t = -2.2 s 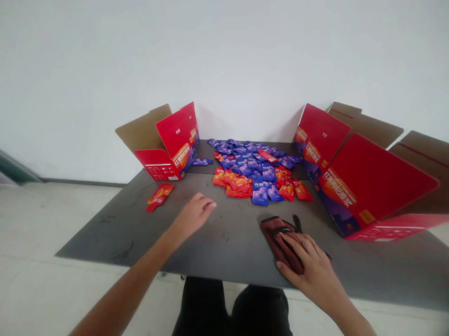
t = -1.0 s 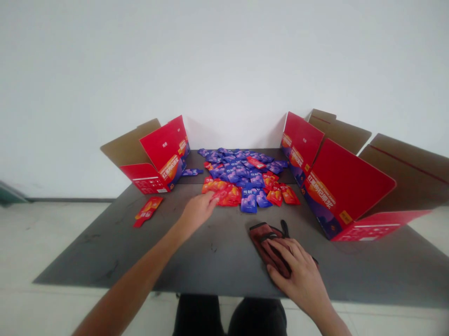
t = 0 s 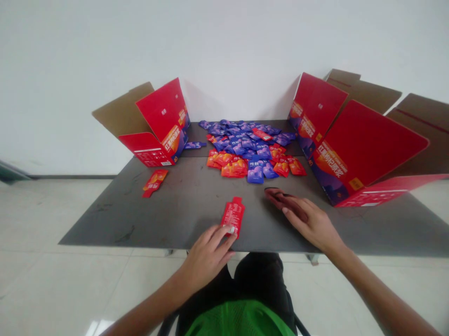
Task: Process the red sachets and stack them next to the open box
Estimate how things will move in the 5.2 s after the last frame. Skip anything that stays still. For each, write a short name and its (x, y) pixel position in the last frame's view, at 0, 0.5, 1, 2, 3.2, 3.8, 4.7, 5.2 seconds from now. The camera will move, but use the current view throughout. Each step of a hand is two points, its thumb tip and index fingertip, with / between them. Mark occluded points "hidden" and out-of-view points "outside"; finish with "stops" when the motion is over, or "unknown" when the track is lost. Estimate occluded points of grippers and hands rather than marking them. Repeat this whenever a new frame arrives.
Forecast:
brown pouch with black strap: (286, 204) (226, 207) (219, 217) (234, 186) (222, 205) (215, 218) (227, 200) (219, 215)
red sachet: (233, 217) (230, 230) (233, 204) (230, 223) (225, 233) (233, 206) (229, 229) (234, 205)
left hand: (232, 250)/(236, 234) (233, 254)/(234, 239) (230, 250)/(232, 242) (226, 252)/(231, 242) (221, 253)/(228, 248) stops
right hand: (286, 211)/(281, 198) (232, 222)/(223, 217) (227, 234)/(219, 225) (235, 203)/(228, 195) (225, 225)/(217, 215) (222, 232)/(215, 222) (229, 215)/(224, 209) (220, 232)/(214, 223)

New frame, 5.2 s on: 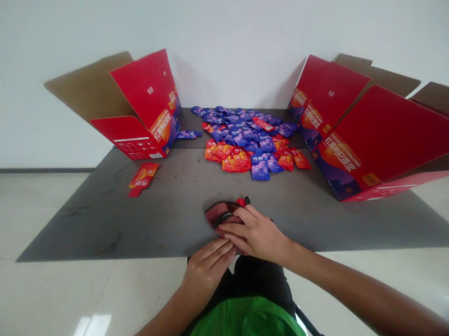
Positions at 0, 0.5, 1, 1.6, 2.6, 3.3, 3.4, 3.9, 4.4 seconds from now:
brown pouch with black strap: (224, 216) (222, 220) (238, 186) (237, 184) (239, 188) (246, 178) (239, 182) (245, 176) (239, 186)
red sachet: (241, 203) (240, 203) (236, 227) stops
right hand: (228, 235)/(219, 225) (228, 240)/(219, 229) (239, 212)/(230, 201) (238, 209)/(230, 198) (241, 204)/(234, 197) (244, 194)/(238, 187) (239, 206)/(231, 196) (244, 194)/(238, 186) (240, 201)/(235, 195)

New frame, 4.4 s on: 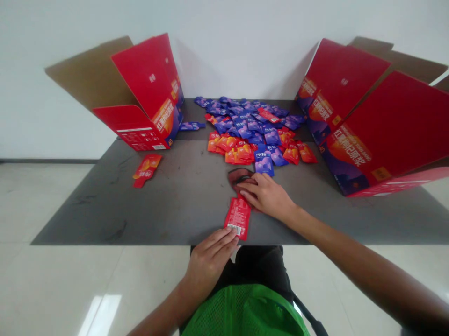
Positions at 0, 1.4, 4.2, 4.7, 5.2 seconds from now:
brown pouch with black strap: (242, 179) (239, 185) hidden hidden (291, 208)
red sachet: (239, 217) (238, 219) (114, 200) stops
red sachet with orange print: (147, 170) (147, 170) (147, 170) (151, 163) (191, 187)
left hand: (236, 249)/(242, 242) (236, 249)/(241, 243) (107, 211)/(87, 208) (160, 172)/(157, 165) (203, 198)/(196, 186)

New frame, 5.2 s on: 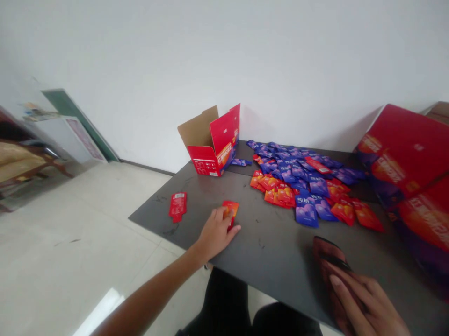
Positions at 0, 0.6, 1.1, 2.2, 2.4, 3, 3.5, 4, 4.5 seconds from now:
brown pouch with black strap: (335, 275) (333, 277) (323, 261) (253, 232) (264, 209) (261, 205) (259, 209) (257, 214) (252, 225)
red sachet with orange print: (230, 213) (261, 247) (259, 250) (254, 261) (259, 249) (259, 250) (259, 249) (258, 252) (257, 257)
left hand: (238, 226)/(234, 213) (268, 293)/(268, 261) (248, 295)/(261, 283) (249, 294)/(260, 287) stops
right hand: (339, 294)/(328, 271) (335, 284)/(327, 265) (324, 266)/(313, 248) (252, 255)/(246, 244) (264, 220)/(261, 214) (260, 218)/(257, 212) (259, 223)/(256, 216) (259, 227)/(254, 220) (252, 242)/(247, 233)

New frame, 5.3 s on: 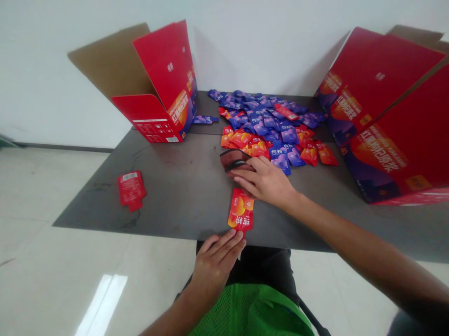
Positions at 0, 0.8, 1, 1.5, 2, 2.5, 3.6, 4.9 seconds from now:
brown pouch with black strap: (236, 164) (220, 213) (230, 179) (225, 198) (219, 203) (225, 187) (237, 163) (295, 194)
red sachet with orange print: (241, 211) (244, 196) (241, 213) (236, 225) (237, 223) (238, 221) (242, 209) (244, 207)
left hand: (238, 251)/(247, 242) (236, 251)/(246, 243) (237, 251)/(247, 242) (237, 251)/(247, 243) (238, 251)/(246, 242) (237, 251)/(246, 243) (238, 250)/(246, 242) (250, 243)/(252, 222)
right hand: (237, 183)/(231, 175) (229, 231)/(218, 222) (235, 192)/(229, 186) (229, 220)/(220, 212) (229, 219)/(219, 209) (232, 207)/(223, 197) (240, 176)/(235, 170) (298, 201)/(294, 188)

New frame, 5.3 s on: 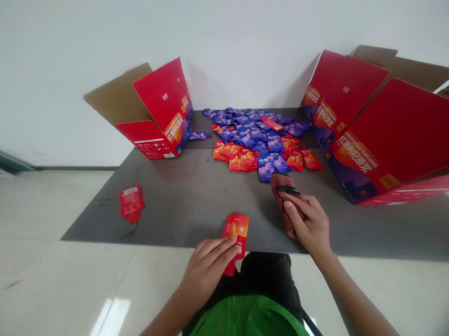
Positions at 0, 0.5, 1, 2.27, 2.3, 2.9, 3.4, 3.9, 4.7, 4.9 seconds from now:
brown pouch with black strap: (286, 200) (290, 200) (273, 195) (226, 185) (228, 181) (230, 173) (227, 189) (225, 203) (231, 172) (217, 218)
red sachet with orange print: (236, 237) (240, 217) (240, 215) (240, 219) (240, 218) (240, 216) (240, 219) (241, 230) (241, 220) (241, 203)
left hand: (228, 260)/(240, 248) (239, 200)/(238, 198) (245, 249)/(248, 236) (242, 252)/(247, 243) (242, 252)/(247, 243) (244, 252)/(248, 243) (242, 253)/(247, 246) (241, 254)/(245, 247) stops
right hand: (287, 206)/(284, 194) (292, 204)/(288, 192) (274, 199)/(268, 188) (233, 196)/(228, 191) (234, 191)/(229, 186) (233, 185)/(229, 181) (233, 200)/(228, 195) (232, 220)/(225, 213) (235, 185)/(230, 180) (229, 233)/(220, 226)

